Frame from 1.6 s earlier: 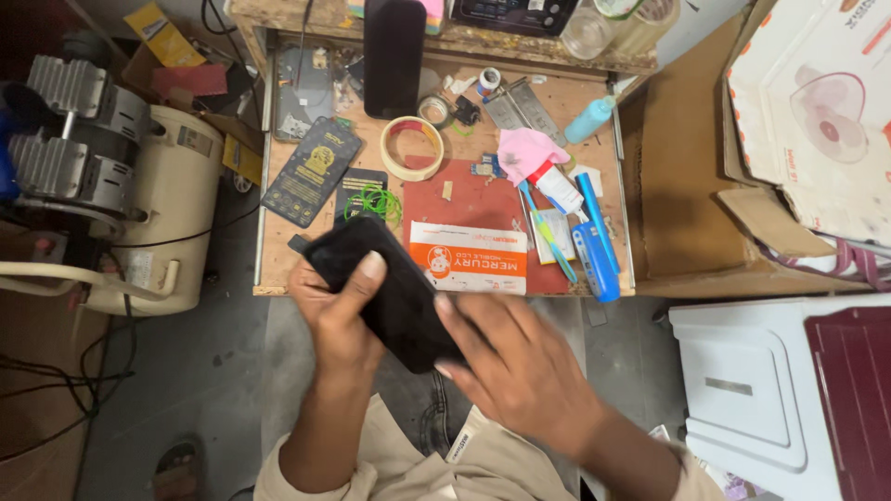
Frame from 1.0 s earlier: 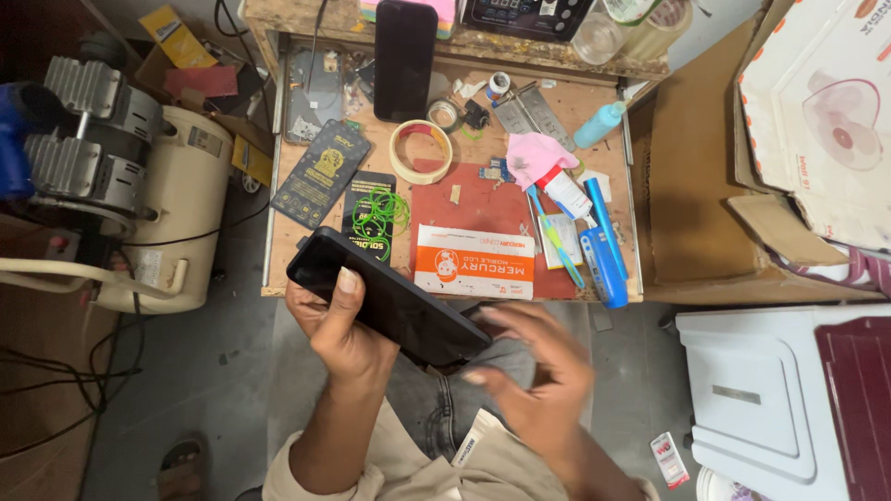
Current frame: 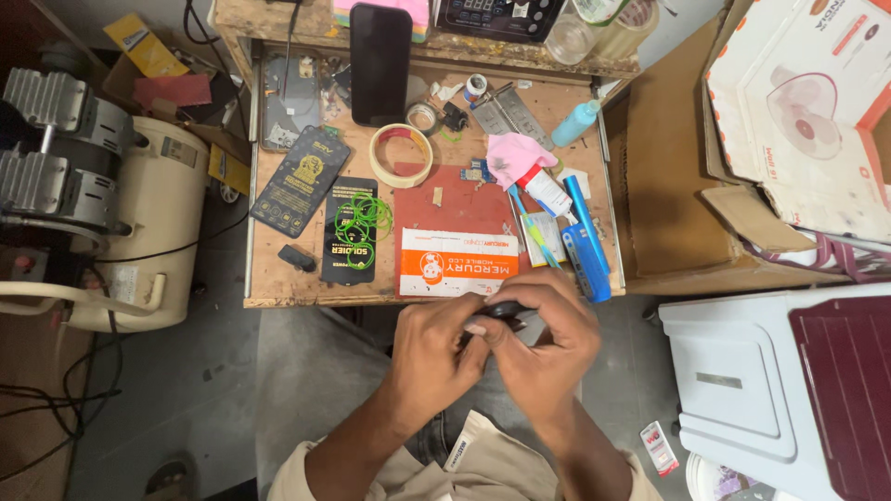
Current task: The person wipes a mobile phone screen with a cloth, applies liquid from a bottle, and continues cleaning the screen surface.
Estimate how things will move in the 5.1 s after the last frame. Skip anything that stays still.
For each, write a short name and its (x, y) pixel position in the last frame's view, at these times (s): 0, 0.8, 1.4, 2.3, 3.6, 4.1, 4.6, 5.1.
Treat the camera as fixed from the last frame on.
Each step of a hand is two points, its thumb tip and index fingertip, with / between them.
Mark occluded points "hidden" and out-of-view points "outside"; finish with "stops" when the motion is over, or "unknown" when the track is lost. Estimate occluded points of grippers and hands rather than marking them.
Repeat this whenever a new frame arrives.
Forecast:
black realme smartphone: (496, 315) (486, 315) (476, 304) (440, 294) (439, 291) (436, 286) stops
left hand: (483, 330)/(483, 308) (495, 321)/(490, 306) (482, 309)/(470, 295) (405, 263)/(430, 251) (340, 263)/(468, 235) (351, 233)/(451, 230) (353, 228)/(452, 218) (351, 229)/(451, 220)
right hand: (468, 317)/(497, 297) (593, 272)/(588, 277) (540, 275)/(530, 276) (471, 335)/(482, 316) (502, 317)/(478, 311) (509, 317)/(487, 321) (516, 315)/(491, 301) (486, 353)/(495, 313)

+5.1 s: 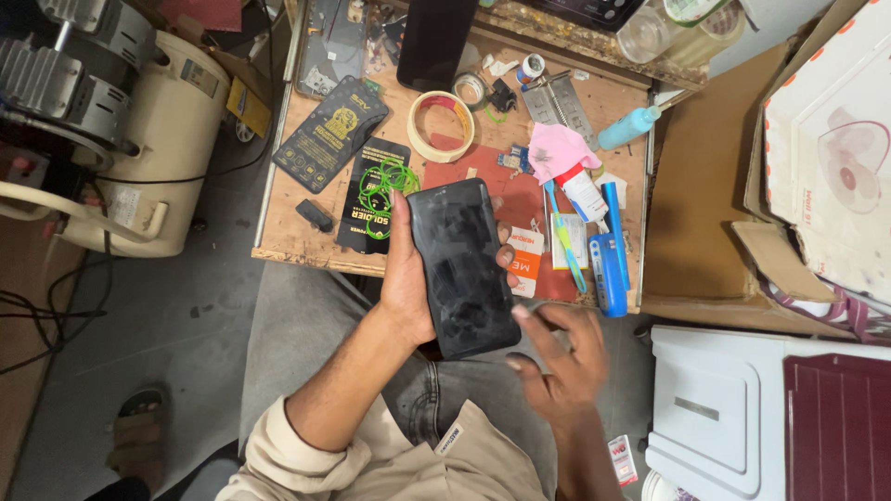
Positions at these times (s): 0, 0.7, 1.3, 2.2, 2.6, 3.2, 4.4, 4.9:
black realme smartphone: (464, 269) (450, 258) (448, 261) (442, 269) (459, 276) (498, 286) (498, 253) (498, 255)
left hand: (385, 192)/(494, 203) (365, 188)/(469, 196) (364, 191)/(465, 203) (336, 244)/(473, 205) (458, 270)/(456, 228) (454, 272)/(446, 241) (477, 245)/(473, 208) (474, 246)/(474, 214)
right hand: (505, 350)/(522, 310) (569, 335)/(557, 335) (487, 338)/(512, 298) (473, 338)/(485, 305) (509, 330)/(529, 298) (555, 339)/(588, 315) (538, 261)/(543, 252) (558, 243)/(564, 250)

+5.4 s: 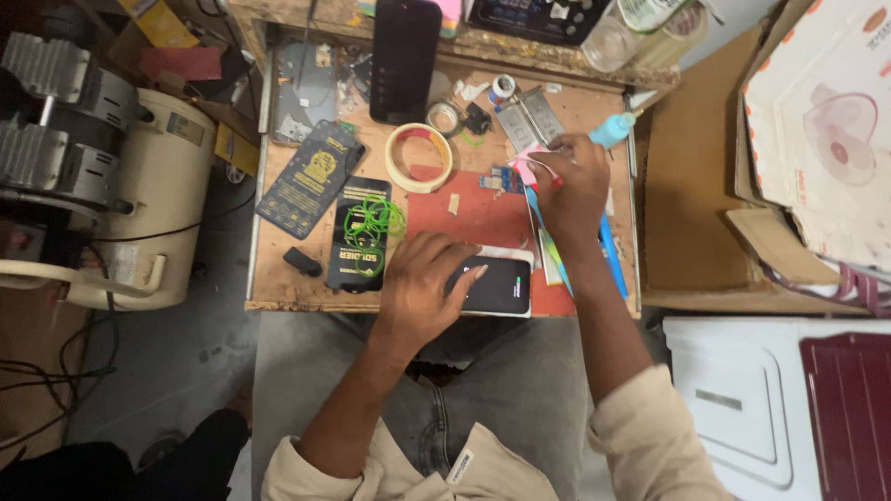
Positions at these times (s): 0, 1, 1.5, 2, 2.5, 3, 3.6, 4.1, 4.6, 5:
pink cleaning cloth: (526, 163) (421, 261) (436, 272) (444, 285) (429, 284) (407, 307) (396, 301) (367, 287) (378, 302) (382, 299)
clear plastic bottle with green label: (642, 13) (642, 13) (642, 13) (642, 13) (642, 13) (642, 13) (717, 33) (446, 350) (429, 397) (431, 400)
left hand: (478, 269)/(475, 248) (425, 262)/(414, 263) (395, 266)/(388, 269) (408, 283)/(399, 288) (384, 275)/(379, 276) (393, 288)/(388, 287) (372, 266)/(371, 259) (347, 256)/(352, 252) (376, 275)/(380, 265) (378, 278)/(384, 267)
right hand: (534, 164)/(534, 153) (440, 290)/(454, 255) (474, 255)/(466, 250) (467, 266)/(458, 255) (470, 262)/(465, 269) (656, 110)/(683, 105) (713, 62)/(839, 21) (414, 344)/(449, 259) (384, 378)/(409, 300) (384, 380)/(407, 303)

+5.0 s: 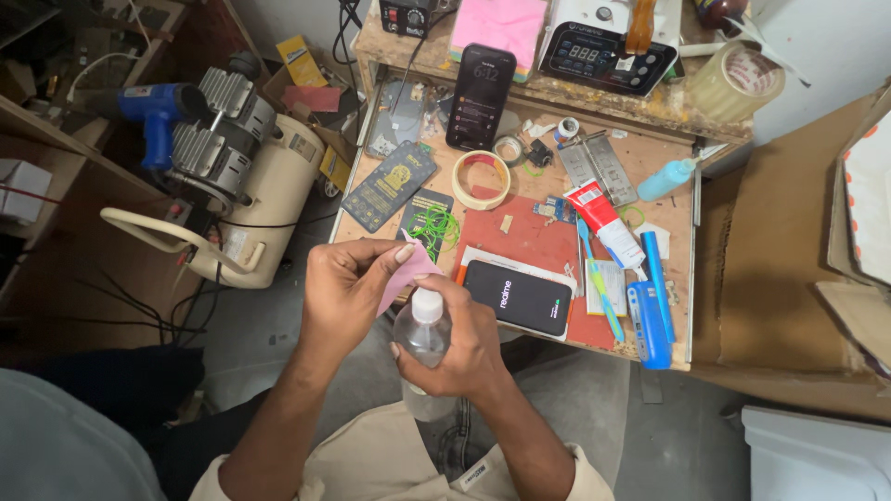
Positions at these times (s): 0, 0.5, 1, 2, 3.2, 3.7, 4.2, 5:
pink cleaning cloth: (408, 271) (409, 275) (415, 272) (458, 301) (532, 307) (558, 317) stops
clear plastic bottle with green label: (425, 351) (427, 348) (490, 288) (650, 55) stops
left hand: (406, 251)/(415, 247) (407, 256)/(417, 252) (401, 252)/(412, 248) (460, 295)/(473, 290) (477, 284)/(478, 256) (476, 284)/(477, 256) (486, 306)/(485, 253) (477, 320)/(487, 260)
right hand: (396, 343)/(425, 275) (398, 342)/(432, 272) (485, 293)/(554, 246) (503, 327)/(510, 253) (469, 346)/(497, 301) (506, 347)/(546, 308) (510, 328)/(556, 287) (522, 319)/(566, 284)

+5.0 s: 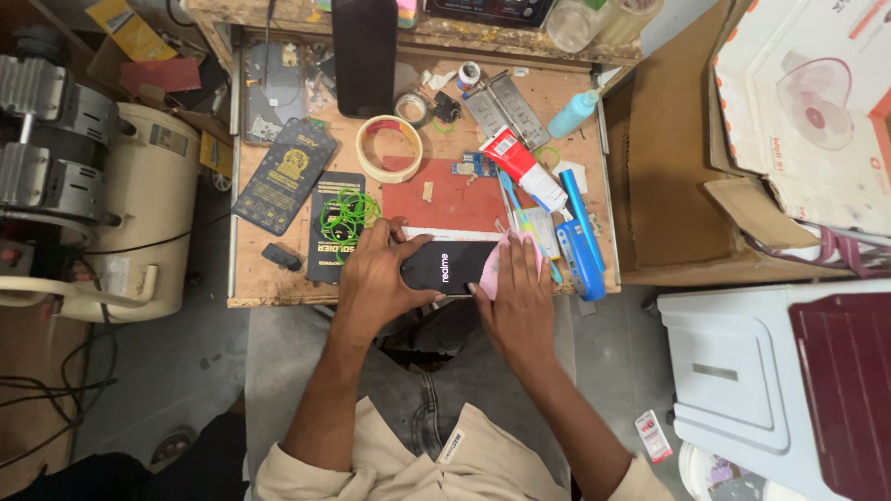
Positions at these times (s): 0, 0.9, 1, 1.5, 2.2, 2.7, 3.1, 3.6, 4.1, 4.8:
black realme smartphone: (454, 267) (454, 268) (454, 269) (438, 269) (448, 268) (421, 273) (421, 271) (449, 272) (487, 271) (433, 272)
pink cleaning cloth: (510, 269) (517, 273) (507, 261) (483, 268) (498, 276) (475, 271) (476, 251) (455, 252) (443, 265) (485, 271)
left hand: (432, 300)/(427, 237) (432, 305)/(430, 237) (432, 302)/(428, 237) (431, 303)/(430, 237) (420, 303)/(410, 216) (417, 300)/(413, 221) (420, 296)/(411, 220) (411, 300)/(410, 225) (400, 298)/(411, 225) (410, 295)/(411, 230)
right hand: (474, 285)/(508, 240) (465, 309)/(505, 254) (463, 287)/(499, 233) (438, 324)/(458, 259) (433, 319)/(483, 261) (405, 323)/(446, 251) (419, 294)/(443, 230) (417, 301)/(418, 242) (406, 323)/(402, 266) (452, 323)/(459, 271)

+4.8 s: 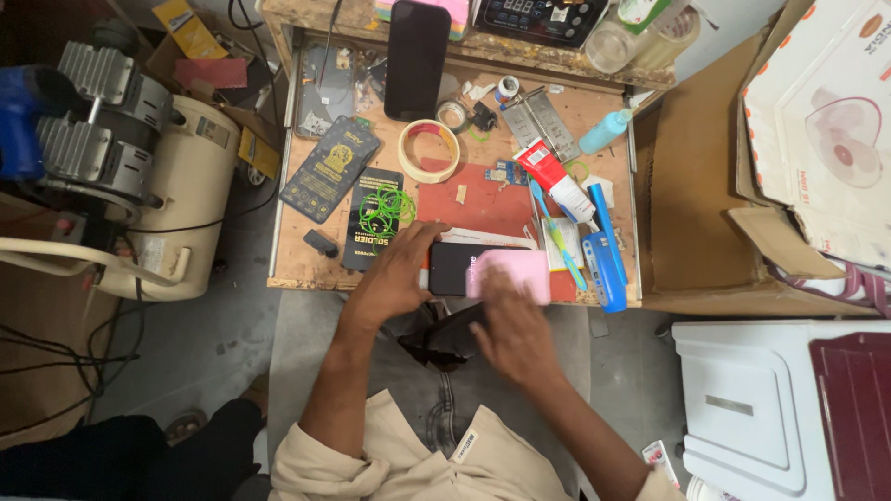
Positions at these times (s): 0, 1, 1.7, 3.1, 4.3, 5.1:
black realme smartphone: (461, 270) (472, 267) (503, 265) (511, 268) (459, 266) (517, 268)
pink cleaning cloth: (510, 274) (524, 270) (468, 270) (463, 256) (515, 257) (473, 251)
left hand: (436, 291)/(444, 228) (430, 291)/(444, 235) (425, 281)/(447, 230) (417, 282)/(434, 214) (429, 293)/(441, 222) (431, 281)/(438, 219)
right hand: (474, 322)/(485, 271) (515, 315)/(502, 267) (455, 331)/(442, 280) (436, 298)/(433, 247) (470, 276)/(504, 232) (432, 284)/(443, 236)

